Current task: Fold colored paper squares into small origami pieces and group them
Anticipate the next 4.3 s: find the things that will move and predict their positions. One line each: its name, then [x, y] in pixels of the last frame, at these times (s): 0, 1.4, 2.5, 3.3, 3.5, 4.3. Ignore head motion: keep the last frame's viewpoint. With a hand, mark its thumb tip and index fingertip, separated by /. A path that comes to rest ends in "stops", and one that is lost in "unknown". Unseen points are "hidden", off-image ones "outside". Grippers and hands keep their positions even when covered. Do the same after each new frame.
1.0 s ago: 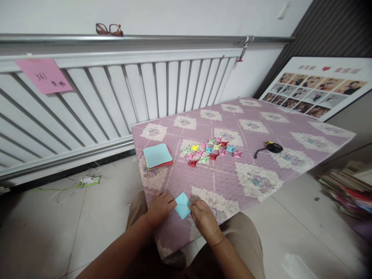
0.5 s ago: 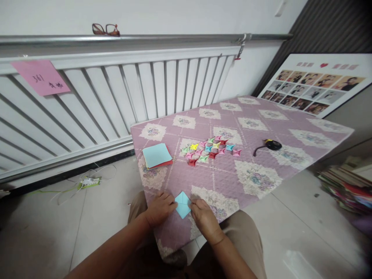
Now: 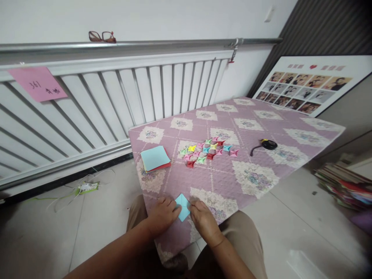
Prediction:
left hand: [177, 213]/[179, 209] [169, 213]/[175, 206] [181, 225]/[185, 212] stops
right hand: [191, 208]/[188, 213] [186, 216]/[179, 208] [191, 219]/[185, 210] [186, 199]/[184, 197] [186, 198]/[185, 198] [186, 202]/[183, 197]

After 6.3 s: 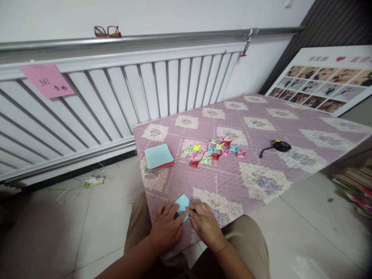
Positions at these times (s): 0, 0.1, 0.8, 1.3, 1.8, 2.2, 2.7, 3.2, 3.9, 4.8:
left hand: [180, 225]/[187, 212] [180, 225]/[187, 213] [181, 227]/[187, 215] [179, 230]/[185, 218] [180, 233]/[186, 218] [177, 233]/[183, 216] [178, 207]/[177, 200] [178, 208]/[177, 200] [178, 208]/[178, 204] [181, 210]/[180, 212]
right hand: [190, 214]/[184, 208] [192, 215]/[185, 208] [190, 218]/[185, 208] [190, 231]/[186, 211] [192, 210]/[190, 213] [190, 210]/[190, 211] [192, 210]/[190, 201] [192, 208]/[191, 204] [191, 209]/[190, 202] [189, 208]/[190, 212]

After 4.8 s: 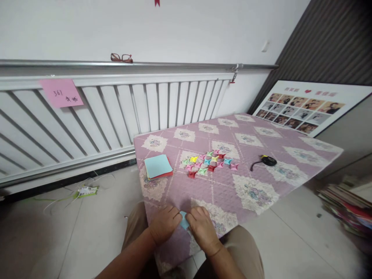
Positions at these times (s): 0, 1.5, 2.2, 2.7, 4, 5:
left hand: [180, 218]/[178, 221] [176, 222]/[173, 227] [175, 222]/[173, 225] [179, 229]/[181, 229] [168, 238]/[174, 230] [181, 242]/[184, 227]
right hand: [187, 217]/[188, 221] [191, 222]/[194, 228] [191, 222]/[194, 228] [194, 222]/[193, 225] [182, 241]/[179, 227] [196, 237]/[191, 225]

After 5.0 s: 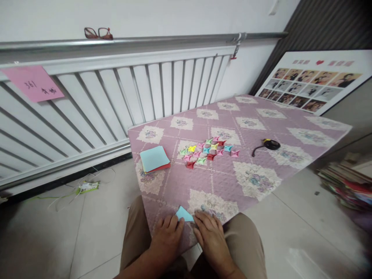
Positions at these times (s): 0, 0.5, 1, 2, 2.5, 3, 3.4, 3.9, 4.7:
folded light blue origami paper: [183, 215] [179, 215] [181, 214] [179, 214] [177, 208] [181, 218] [181, 222] [180, 224] [181, 234]
left hand: [181, 234]/[184, 219] [182, 234]/[183, 220] [178, 233]/[182, 219] [174, 220]/[176, 219] [173, 212]/[176, 201] [178, 216]/[181, 213] [178, 219]/[177, 219] [176, 221]/[177, 221] [180, 225]/[185, 224]
right hand: [196, 228]/[191, 217] [184, 232]/[177, 210] [186, 221]/[180, 212] [183, 217]/[182, 217] [184, 209]/[181, 213] [184, 211]/[184, 217] [181, 217]/[187, 219] [184, 224]/[180, 224] [182, 238]/[178, 241]

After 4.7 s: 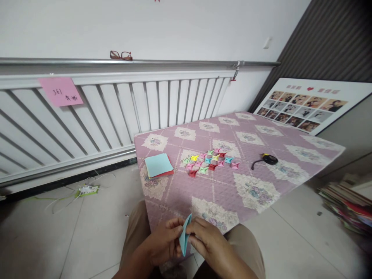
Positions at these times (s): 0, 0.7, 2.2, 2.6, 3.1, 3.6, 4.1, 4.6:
folded light blue origami paper: [185, 235] [189, 237] [189, 222] [189, 226] [191, 230] [192, 231] [192, 228] [187, 227]
left hand: [185, 225]/[189, 227] [188, 240]/[190, 237] [190, 221]/[192, 223] [190, 225]/[191, 236] [195, 236]/[194, 244] [194, 242]/[195, 245] [189, 236]/[190, 239] [181, 235]/[179, 238]
right hand: [186, 237]/[183, 241] [193, 239]/[196, 246] [194, 221]/[198, 234] [195, 220]/[197, 230] [196, 222]/[196, 231] [196, 219]/[200, 227] [198, 217]/[199, 228] [191, 215]/[194, 226]

